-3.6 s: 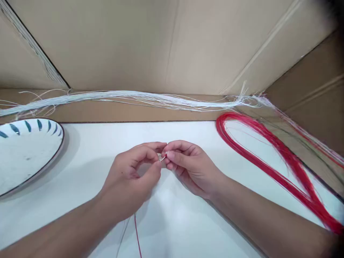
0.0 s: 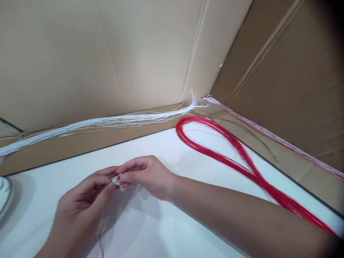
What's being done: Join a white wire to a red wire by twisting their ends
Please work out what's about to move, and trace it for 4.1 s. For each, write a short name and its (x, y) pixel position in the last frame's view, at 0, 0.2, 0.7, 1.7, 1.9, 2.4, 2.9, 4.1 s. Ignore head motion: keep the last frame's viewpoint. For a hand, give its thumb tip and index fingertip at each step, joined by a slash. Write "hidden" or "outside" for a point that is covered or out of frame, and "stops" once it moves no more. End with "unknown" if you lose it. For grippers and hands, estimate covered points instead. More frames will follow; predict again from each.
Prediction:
thin red and white wire pair: (101, 238) (95, 237) (92, 240) (86, 255) (86, 254) (88, 253) (88, 254) (86, 255)
left hand: (116, 184)/(115, 187) (117, 178)/(117, 188) (116, 181)/(118, 191) (118, 188)/(119, 193) stops

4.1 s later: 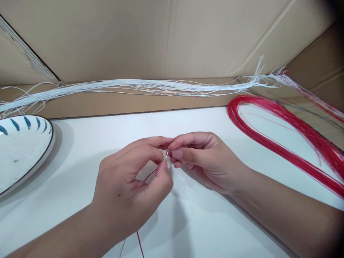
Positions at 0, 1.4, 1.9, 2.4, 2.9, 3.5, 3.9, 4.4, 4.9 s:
thin red and white wire pair: (138, 234) (139, 239) (137, 238) (139, 239) (138, 240) (138, 241) (137, 242) (136, 243) (137, 237)
left hand: (161, 163)/(169, 169) (164, 163)/(172, 174) (163, 163)/(169, 174) (167, 165)/(173, 175) (166, 165)/(173, 174) (166, 164)/(173, 173) (165, 165)/(172, 174) (165, 164)/(172, 175) (166, 160)/(171, 169)
right hand: (171, 155)/(176, 150) (177, 152)/(183, 150) (178, 152)/(181, 147) (178, 151)/(182, 148) (176, 150)/(182, 147) (176, 150)/(181, 148) (176, 150)/(180, 149) (175, 150)/(177, 148) (172, 153)/(174, 148)

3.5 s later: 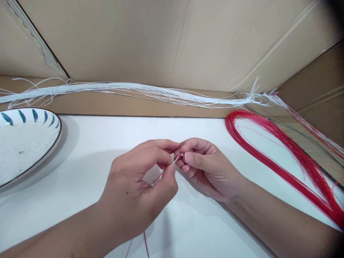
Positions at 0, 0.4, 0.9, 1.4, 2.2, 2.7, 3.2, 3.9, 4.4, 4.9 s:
thin red and white wire pair: (145, 234) (144, 236) (143, 236) (143, 231) (147, 225) (147, 224) (145, 227) (144, 221) (141, 220) (141, 221)
left hand: (171, 166)/(178, 175) (170, 167)/(177, 176) (170, 166)/(176, 177) (171, 163)/(175, 172) (170, 161)/(176, 168) (168, 161)/(175, 168) (168, 163)/(176, 169) (168, 157)/(173, 163) (165, 160)/(172, 170) (167, 160)/(172, 169)
right hand: (182, 154)/(186, 152) (182, 154)/(185, 153) (181, 154)/(183, 153) (178, 157)/(180, 152) (179, 155)/(181, 152) (179, 155)/(180, 152) (178, 155)/(177, 154) (175, 157)/(177, 150) (173, 158)/(176, 153) (172, 159)/(175, 153)

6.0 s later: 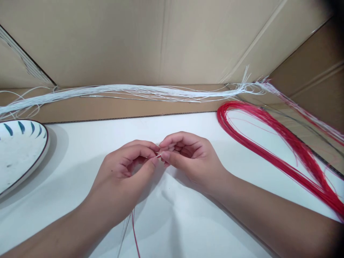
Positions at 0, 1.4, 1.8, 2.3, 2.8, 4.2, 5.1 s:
thin red and white wire pair: (133, 216) (145, 203) (142, 203) (142, 202) (145, 205) (139, 194) (122, 226)
left hand: (160, 157)/(163, 165) (161, 155)/(163, 165) (157, 155)/(159, 163) (155, 154)/(157, 163) (163, 157)/(162, 157) (146, 147)/(146, 155) (156, 161)/(153, 176)
right hand: (160, 155)/(162, 148) (156, 156)/(159, 157) (159, 149)/(162, 154) (158, 150)/(162, 155) (158, 158)/(161, 158) (160, 153)/(151, 155) (163, 152)/(162, 153)

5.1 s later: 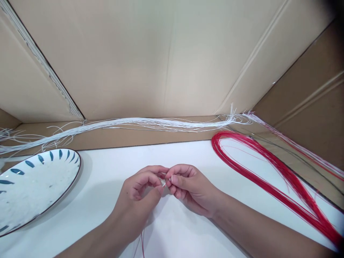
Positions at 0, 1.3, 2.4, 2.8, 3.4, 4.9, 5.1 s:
thin red and white wire pair: (142, 235) (142, 245) (140, 249) stops
left hand: (164, 184)/(162, 196) (164, 187)/(165, 198) (163, 188)/(166, 198) (161, 189)/(166, 197) (165, 189)/(169, 197) (163, 189)/(168, 199) (164, 187)/(170, 196)
right hand: (170, 177)/(169, 178) (171, 184)/(173, 181) (169, 186)/(171, 181) (170, 186)/(174, 183) (169, 185)/(173, 180) (169, 187)/(172, 184) (168, 187)/(169, 183)

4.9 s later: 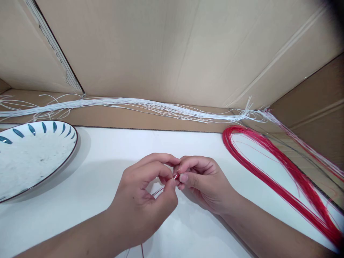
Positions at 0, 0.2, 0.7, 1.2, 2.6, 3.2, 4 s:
thin red and white wire pair: (142, 247) (141, 245) (142, 242) (144, 242) (162, 216) (165, 212) (151, 207)
left hand: (170, 179)/(176, 191) (171, 176)/(178, 188) (171, 174)/(177, 184) (170, 175)/(176, 185) (176, 169)/(175, 166) (168, 170)/(168, 179) (162, 159)/(160, 168)
right hand: (179, 177)/(182, 174) (178, 178)/(179, 173) (176, 176)/(180, 171) (177, 175)/(179, 167) (178, 167)/(180, 156) (180, 162)/(188, 154) (167, 167)/(162, 164)

